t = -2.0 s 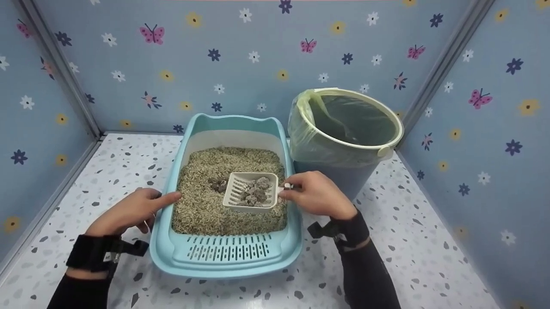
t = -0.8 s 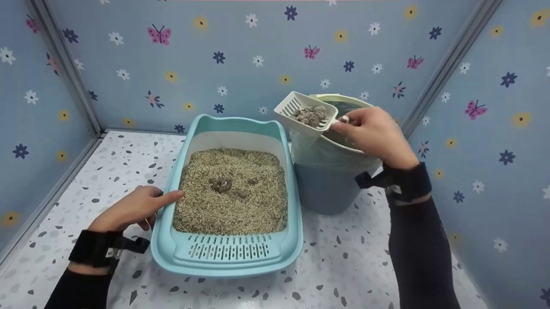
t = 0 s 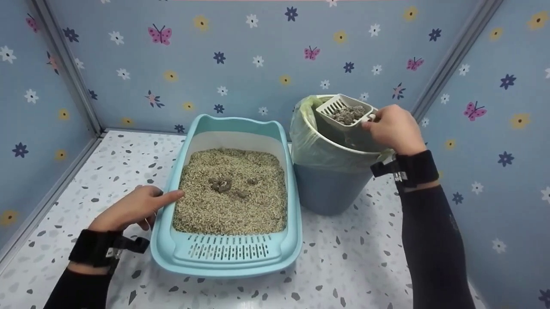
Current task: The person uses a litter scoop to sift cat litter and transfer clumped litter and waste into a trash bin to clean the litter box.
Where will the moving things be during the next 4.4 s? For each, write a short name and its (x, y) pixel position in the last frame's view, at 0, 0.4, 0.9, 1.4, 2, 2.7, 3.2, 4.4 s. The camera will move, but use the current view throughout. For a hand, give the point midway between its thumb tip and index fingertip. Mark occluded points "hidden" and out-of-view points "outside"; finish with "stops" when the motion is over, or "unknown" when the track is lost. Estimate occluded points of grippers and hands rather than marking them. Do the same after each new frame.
white slotted litter scoop: (345, 112) (342, 112) (341, 117) (341, 115) (345, 98) (273, 141) (261, 179) (276, 195)
pile of gray litter clumps: (348, 115) (345, 116) (340, 127) hidden hidden hidden hidden hidden
right hand: (361, 126) (359, 125) (367, 123) (370, 121) (367, 114) (298, 144) (279, 165) (270, 164)

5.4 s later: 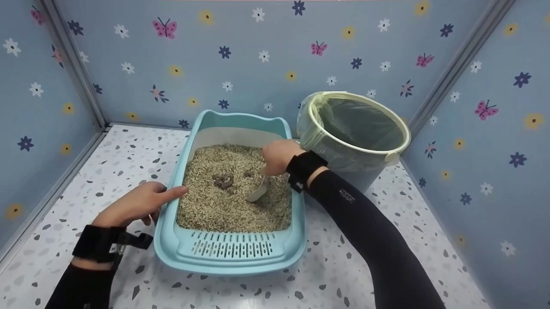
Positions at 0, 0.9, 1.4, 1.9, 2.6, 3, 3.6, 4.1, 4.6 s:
white slotted litter scoop: (259, 191) (243, 186) (236, 183) (230, 181) (227, 181) (224, 182) stops
few gray-brown litter clumps: (223, 181) (219, 178) (213, 176) (210, 174) stops
right hand: (262, 165) (256, 167) (248, 168) (243, 171) (240, 169) (236, 176) (232, 179) stops

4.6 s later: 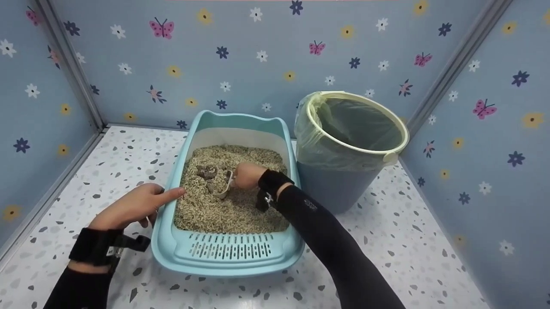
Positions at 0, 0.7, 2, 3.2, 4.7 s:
white slotted litter scoop: (219, 183) (218, 182) (208, 178) (206, 176) (210, 168)
few gray-brown litter clumps: (206, 172) (205, 171) (201, 165) (198, 164) (203, 157)
right hand: (230, 180) (230, 180) (230, 175) (224, 171) (234, 167)

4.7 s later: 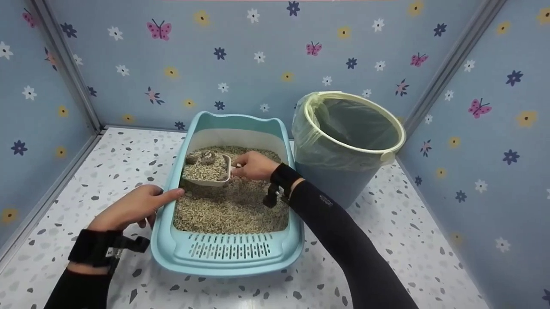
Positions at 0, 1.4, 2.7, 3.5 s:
white slotted litter scoop: (209, 169) (235, 163) (258, 177) (254, 183)
few gray-brown litter clumps: (202, 158) (231, 152) (256, 167) (250, 173)
right hand: (232, 167) (258, 172) (279, 184) (276, 184)

